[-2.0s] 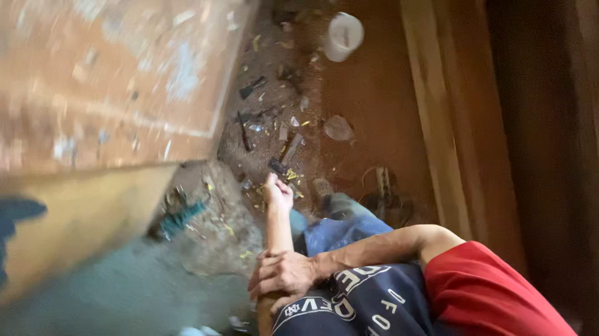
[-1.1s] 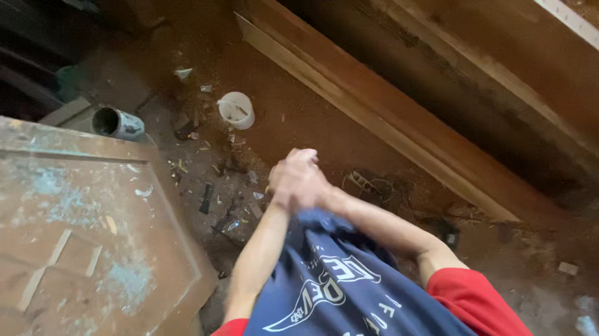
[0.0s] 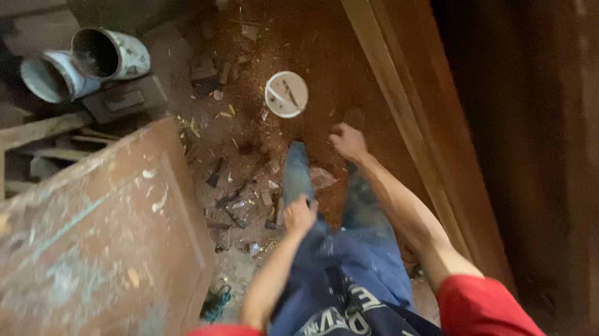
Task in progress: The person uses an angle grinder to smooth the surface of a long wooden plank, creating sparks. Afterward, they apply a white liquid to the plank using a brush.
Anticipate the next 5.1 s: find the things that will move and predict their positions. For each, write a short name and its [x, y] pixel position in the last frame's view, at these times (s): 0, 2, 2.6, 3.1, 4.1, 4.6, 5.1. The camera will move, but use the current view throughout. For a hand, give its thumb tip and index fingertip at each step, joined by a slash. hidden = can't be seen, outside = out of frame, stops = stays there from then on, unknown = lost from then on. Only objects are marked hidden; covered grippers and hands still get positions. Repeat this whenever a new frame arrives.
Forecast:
white plastic bucket with handle: [286, 94] outside outside outside outside outside outside
flat wooden glue applicator stick: [290, 93] outside outside outside outside outside outside
left hand: [317, 201]/[305, 197] outside outside outside outside outside outside
right hand: [332, 137]/[335, 128] outside outside outside outside outside outside

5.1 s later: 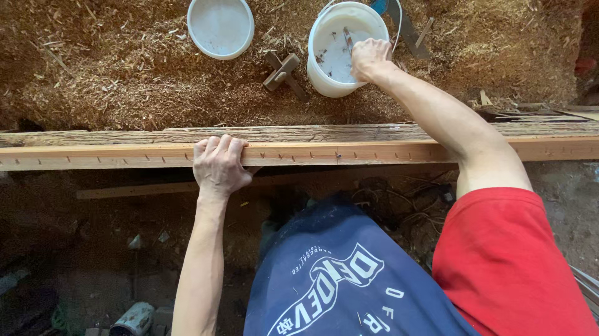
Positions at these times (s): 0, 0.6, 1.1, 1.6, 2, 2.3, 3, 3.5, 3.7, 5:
flat wooden glue applicator stick: [350, 47] [363, 41] [362, 56] [387, 58] [472, 163] outside outside outside outside outside
left hand: [240, 153]/[241, 147] [243, 153]/[241, 146] [238, 151]/[241, 145] [241, 150]/[246, 143] [234, 141]/[240, 128] [264, 153]/[259, 124] [395, 161]/[390, 136] [374, 156]/[374, 139] [372, 154]/[375, 139] [370, 149]/[374, 139]
right hand: [365, 65]/[371, 66] [382, 41]/[387, 44] [381, 63]/[385, 62] [416, 77]/[407, 71] [473, 198]/[463, 191] [590, 238]/[584, 230] outside outside outside outside

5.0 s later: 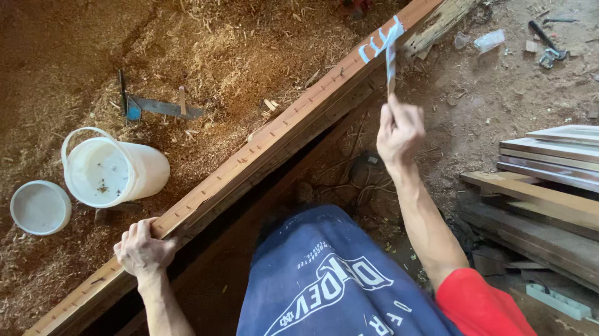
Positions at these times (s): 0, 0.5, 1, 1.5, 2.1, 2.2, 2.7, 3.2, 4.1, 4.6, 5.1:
flat wooden glue applicator stick: [390, 67] [363, 87] [367, 82] [391, 96] [390, 57] [391, 55] [449, 9] [432, 13] [384, 56] [400, 43] [436, 7]
left hand: [161, 231]/[155, 223] [188, 224]/[155, 222] [175, 227]/[156, 218] [176, 225]/[164, 212] [197, 208]/[179, 201] [192, 211]/[179, 201] [189, 215]/[177, 203] [186, 218]/[175, 205] [193, 211]/[181, 204] [201, 208]/[185, 202] [192, 214]/[178, 206]
right hand: [386, 104]/[388, 98] [361, 123]/[363, 115] [368, 107]/[364, 106] [400, 118]/[395, 117] [408, 76]/[404, 70] [415, 72]/[410, 67] [468, 29]/[462, 27] [451, 39]/[446, 37] [403, 74]/[402, 68] [425, 59]/[412, 38] [452, 32]/[447, 28]

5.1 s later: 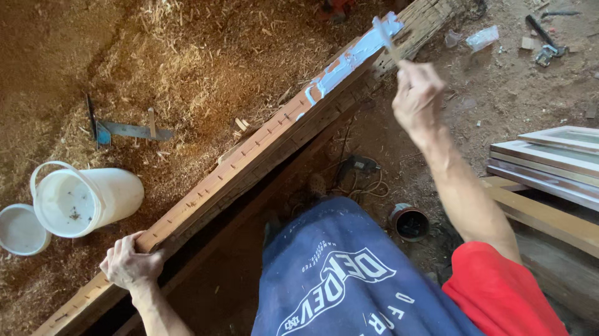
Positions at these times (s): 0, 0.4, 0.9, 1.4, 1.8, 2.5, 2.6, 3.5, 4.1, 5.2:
flat wooden glue applicator stick: [387, 43] [312, 114] [301, 122] [386, 46] [412, 36] [328, 104] [313, 117] [158, 168] [54, 201] [340, 99]
left hand: [157, 243]/[142, 238] [161, 240]/[145, 236] [173, 234]/[145, 238] [164, 241]/[145, 238] [158, 243]/[144, 238] [152, 242]/[147, 235] [166, 243]/[148, 233] [175, 233]/[149, 223] [160, 236]/[144, 232] [152, 242]/[145, 233]
right hand: [404, 69]/[401, 64] [333, 135]/[330, 126] [321, 134]/[309, 124] [400, 69]/[383, 63] [421, 61]/[415, 63] [348, 120]/[333, 109] [334, 127]/[321, 118] [86, 182]/[94, 178] [72, 179]/[73, 179] [351, 121]/[353, 115]

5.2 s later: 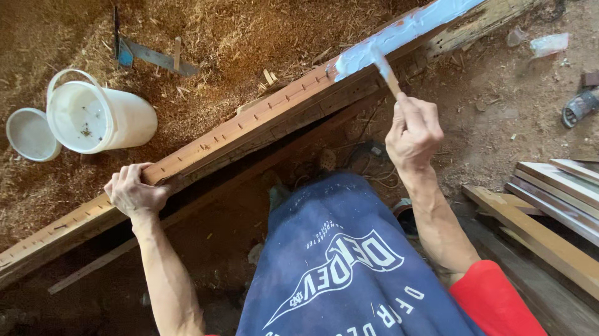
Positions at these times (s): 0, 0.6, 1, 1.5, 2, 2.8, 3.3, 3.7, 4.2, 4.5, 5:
flat wooden glue applicator stick: [387, 73] [466, 22] [450, 22] [367, 67] [376, 64] [319, 98] [280, 128] [353, 79] [523, 14] [467, 15] [382, 53]
left hand: [156, 178]/[151, 168] [159, 181]/[148, 171] [160, 179]/[149, 169] [177, 173]/[152, 169] [186, 172]/[152, 169] [178, 171]/[153, 167] [178, 170]/[155, 165] [173, 171]/[155, 164] [177, 173]/[149, 170] [161, 179]/[147, 169] [166, 176]/[147, 169]
right hand: [391, 100]/[395, 93] [479, 57]/[474, 48] [475, 55]/[467, 51] [395, 93]/[392, 90] [386, 101]/[385, 94] [332, 131]/[332, 121] [307, 143]/[305, 137] [356, 120]/[356, 112] [520, 42]/[514, 38] [436, 53]/[444, 41] [389, 85]/[386, 77]

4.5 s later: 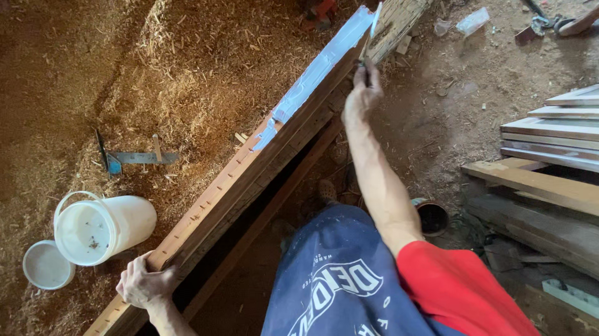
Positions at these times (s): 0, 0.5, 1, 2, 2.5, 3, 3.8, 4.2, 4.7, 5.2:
flat wooden glue applicator stick: [371, 33] [314, 86] [375, 23] [161, 165] [82, 218] [194, 205] [281, 145] [246, 169] [283, 123] [281, 120]
left hand: [168, 262]/[152, 258] [172, 258]/[152, 257] [168, 261]/[155, 255] outside outside outside outside/[76, 334] outside/[77, 332] outside/[76, 332] [69, 335]/[75, 333]
right hand: [362, 68]/[363, 58] [331, 108]/[327, 103] [396, 41]/[392, 34] [98, 210]/[107, 204] [80, 208]/[89, 204] [221, 220]/[220, 214] [301, 171]/[296, 164] [271, 186]/[264, 184] [300, 147]/[298, 138] [302, 143]/[300, 134]

